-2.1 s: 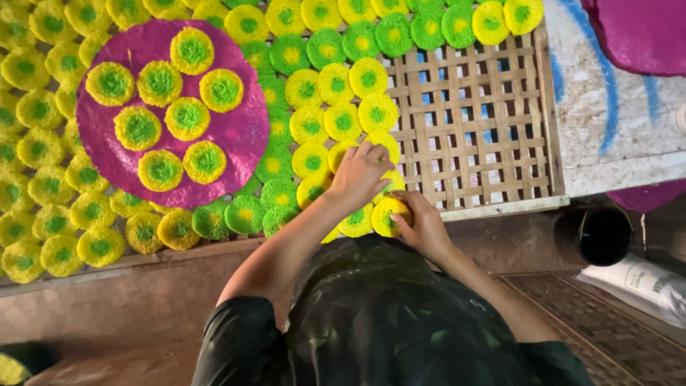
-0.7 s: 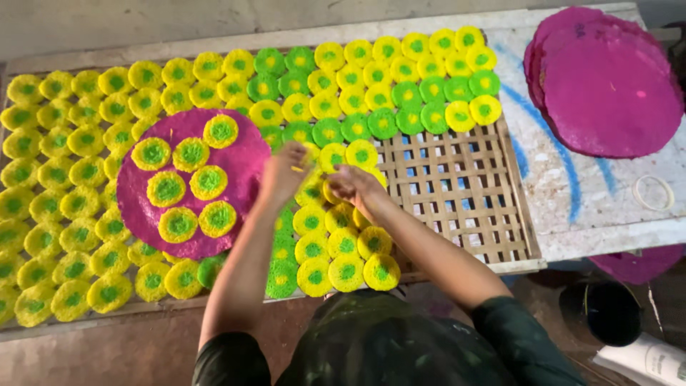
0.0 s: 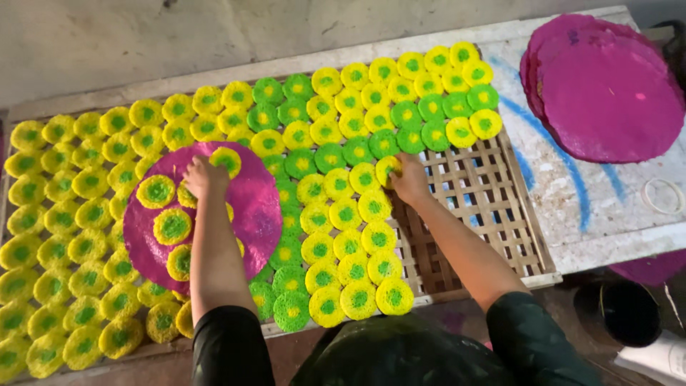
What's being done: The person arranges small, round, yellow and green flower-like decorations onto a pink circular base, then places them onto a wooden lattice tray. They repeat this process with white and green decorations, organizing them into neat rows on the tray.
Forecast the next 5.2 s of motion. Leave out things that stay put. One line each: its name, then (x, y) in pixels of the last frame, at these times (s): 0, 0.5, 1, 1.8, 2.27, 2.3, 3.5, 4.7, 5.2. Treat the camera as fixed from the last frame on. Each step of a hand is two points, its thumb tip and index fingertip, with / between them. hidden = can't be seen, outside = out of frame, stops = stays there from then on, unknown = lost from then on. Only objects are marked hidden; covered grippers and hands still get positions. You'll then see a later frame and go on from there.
yellow disc with green center: (224, 163) (352, 175) (420, 161) (405, 159) stops
yellow disc with green center: (227, 212) (227, 212) (219, 209) (436, 159) (441, 151) (442, 150) (428, 155) stops
yellow disc with green center: (237, 249) (237, 249) (237, 249) (231, 246) (228, 245) (228, 244) (458, 146) hidden (453, 150)
yellow disc with green center: (181, 263) (181, 263) (181, 263) (181, 263) (181, 263) (181, 263) (179, 242) (459, 155) (475, 138)
left hand: (223, 164)/(201, 159) (327, 198)/(316, 180) (217, 212)/(199, 204) (250, 227)/(228, 211) (224, 247)/(211, 236) (229, 246)/(216, 236) (194, 240)/(173, 233) (348, 254)/(337, 239) (348, 266)/(340, 253)
right hand: (391, 173)/(397, 155) (369, 165)/(365, 162) (423, 161)/(430, 146) (439, 159)/(444, 145) (442, 153)/(454, 132) (440, 153)/(453, 133) (457, 148)/(478, 123) (455, 160)/(453, 151) (474, 142)/(485, 131)

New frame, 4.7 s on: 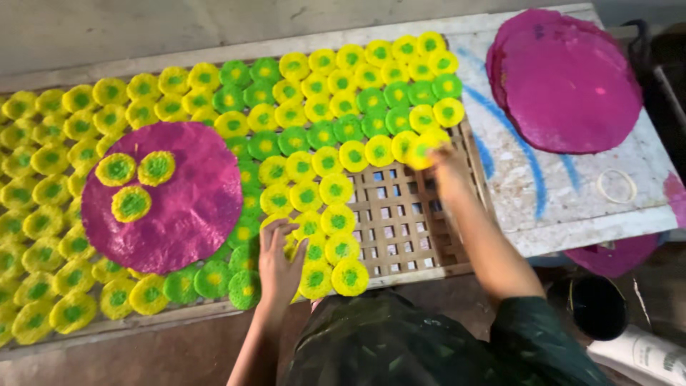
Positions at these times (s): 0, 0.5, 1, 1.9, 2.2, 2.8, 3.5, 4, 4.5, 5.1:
round pink plastic sheet: (162, 196) (162, 196) (162, 196) (162, 196) (162, 196) (162, 196) (162, 196) (170, 203) (192, 205) (247, 225)
yellow disc with green center: (428, 148) (445, 132) (449, 141) stops
yellow disc with green center: (156, 168) (156, 168) (156, 168) (169, 172) (310, 181) (352, 181) (359, 190) stops
yellow disc with green center: (131, 204) (131, 204) (131, 204) (131, 204) (131, 204) (129, 206) (316, 234) (363, 213) (364, 205) (360, 221)
yellow disc with green center: (116, 169) (116, 169) (116, 169) (116, 169) (116, 169) (116, 169) (116, 169) (116, 169) (129, 196) (282, 197)
left hand: (309, 241)/(298, 226) (309, 253)/(302, 240) (224, 227)/(215, 216) (181, 189)/(174, 179) (213, 209)/(205, 196) (127, 208)/(112, 200) (292, 246)/(284, 216) (132, 210)/(116, 202) (123, 209)/(101, 213) (220, 199)/(226, 193)
right hand: (426, 153)/(425, 145) (447, 137)/(458, 127) (453, 135)/(472, 118) (243, 221)/(238, 217) (318, 190)/(323, 186) (355, 187)/(362, 174) (326, 218)/(320, 211) (360, 207)/(365, 189) (341, 198)/(344, 184) (283, 197)/(289, 185)

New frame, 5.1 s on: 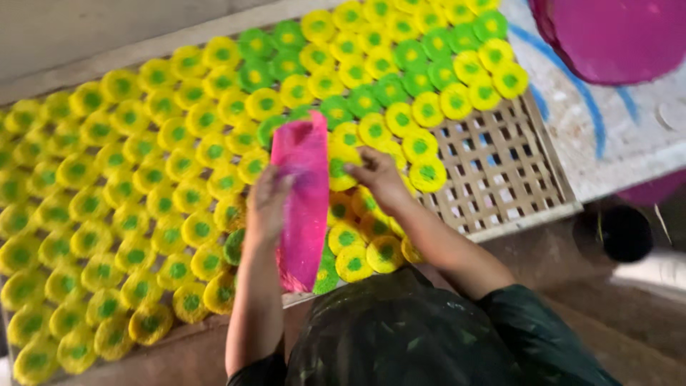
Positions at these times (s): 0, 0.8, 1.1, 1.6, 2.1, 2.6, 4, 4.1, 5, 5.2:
round pink plastic sheet: (301, 202) (291, 195) (319, 198) (544, 30) (559, 30) (559, 30) hidden hidden hidden hidden
yellow disc with green center: (343, 168) (430, 210) (416, 219) (416, 219) (416, 219) (416, 219) hidden hidden hidden hidden
left hand: (290, 178)/(292, 171) (269, 179)/(269, 166) (390, 200)/(392, 185) (467, 217)/(454, 198) (439, 237)/(428, 223) (365, 321)/(354, 307) outside outside outside outside
right hand: (348, 168)/(349, 156) (437, 207)/(446, 194) (439, 194)/(433, 172) (667, 6)/outside (640, 71)/(657, 63) (469, 195)/(482, 181) outside outside outside outside

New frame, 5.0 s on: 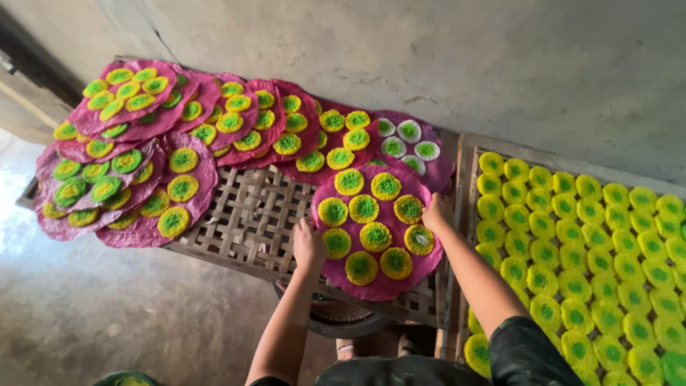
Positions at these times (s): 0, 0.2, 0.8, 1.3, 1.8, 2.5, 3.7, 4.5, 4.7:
pink sheets with yellow and green discs: (375, 231) (374, 232) (384, 227) (402, 233) (387, 226) (319, 241) (335, 255) (327, 248) (345, 250)
pink sheets with white and green discs: (409, 148) (409, 148) (409, 148) (409, 148) (409, 148) (409, 148) (417, 160) (502, 189) (501, 197)
left hand: (315, 230)/(310, 222) (325, 222)/(323, 227) (335, 231)/(331, 215) (356, 244)/(349, 221) (337, 213)/(335, 208) (257, 220)/(255, 209) (403, 287)/(396, 273) (394, 262)/(394, 254) (416, 273)/(415, 263)
right hand: (422, 205)/(431, 196) (416, 198)/(419, 190) (435, 193)/(438, 187) (463, 218)/(468, 214) (431, 191)/(430, 190) (386, 224)/(389, 219) (460, 165)/(460, 167) (552, 148)/(552, 154) (550, 154)/(551, 162)

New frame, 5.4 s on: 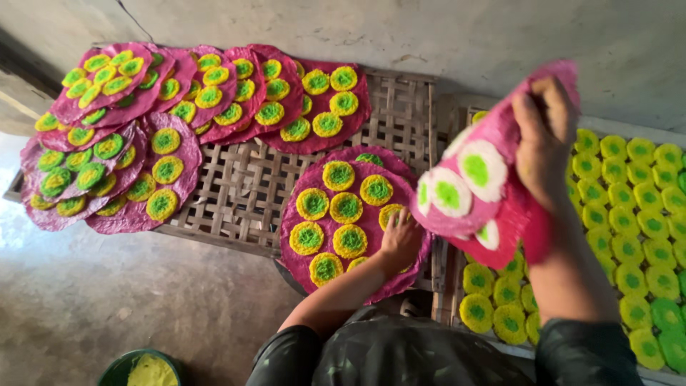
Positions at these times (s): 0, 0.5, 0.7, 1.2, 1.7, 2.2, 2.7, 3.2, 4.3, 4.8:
pink sheets with yellow and green discs: (352, 225) (348, 250) stops
pink sheets with white and green discs: (482, 182) (392, 191) (387, 205) (394, 208) stops
pink sheets with eight yellow discs: (103, 77) (103, 77) (103, 77) (103, 77) (103, 77) (103, 77) (79, 83) (71, 71) (319, 116) (319, 116)
left hand: (417, 241)/(422, 223) (427, 276)/(431, 254) (422, 300)/(427, 286) (243, 166)/(241, 153) (190, 138)/(169, 110) (163, 117)/(162, 114) (149, 121)/(148, 110) (117, 85)/(119, 83) (254, 139)/(250, 125) (200, 189)/(181, 166)
right hand: (521, 94)/(522, 111) (478, 180)/(480, 183) (438, 244)/(438, 235) (451, 249)/(457, 242) (435, 262)/(442, 256) (441, 268)/(446, 262) (428, 280)/(431, 268) (433, 269)/(435, 269) (465, 258)/(474, 252) (304, 215)/(306, 205)

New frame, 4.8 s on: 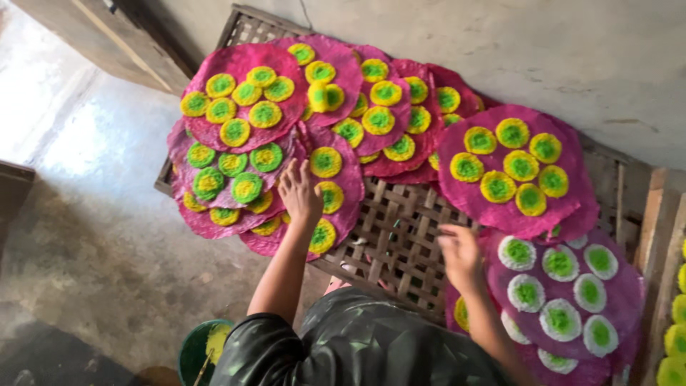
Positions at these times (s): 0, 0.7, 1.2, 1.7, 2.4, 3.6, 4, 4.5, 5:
pink sheets with white and green discs: (560, 295) (560, 295) (560, 295) (533, 247) (545, 265) outside outside outside outside
pink sheets with green discs: (230, 177) (210, 166) (298, 192) (285, 200) (285, 200) hidden hidden hidden hidden
left hand: (320, 188)/(306, 163) (260, 172)/(260, 168) (383, 208)/(376, 188) (448, 230)/(444, 215) (451, 233)/(443, 219) outside outside outside outside
right hand: (443, 241)/(445, 230) (348, 183)/(355, 172) (461, 206)/(473, 195) (574, 286)/(595, 292) (575, 259)/(584, 256) outside outside outside outside

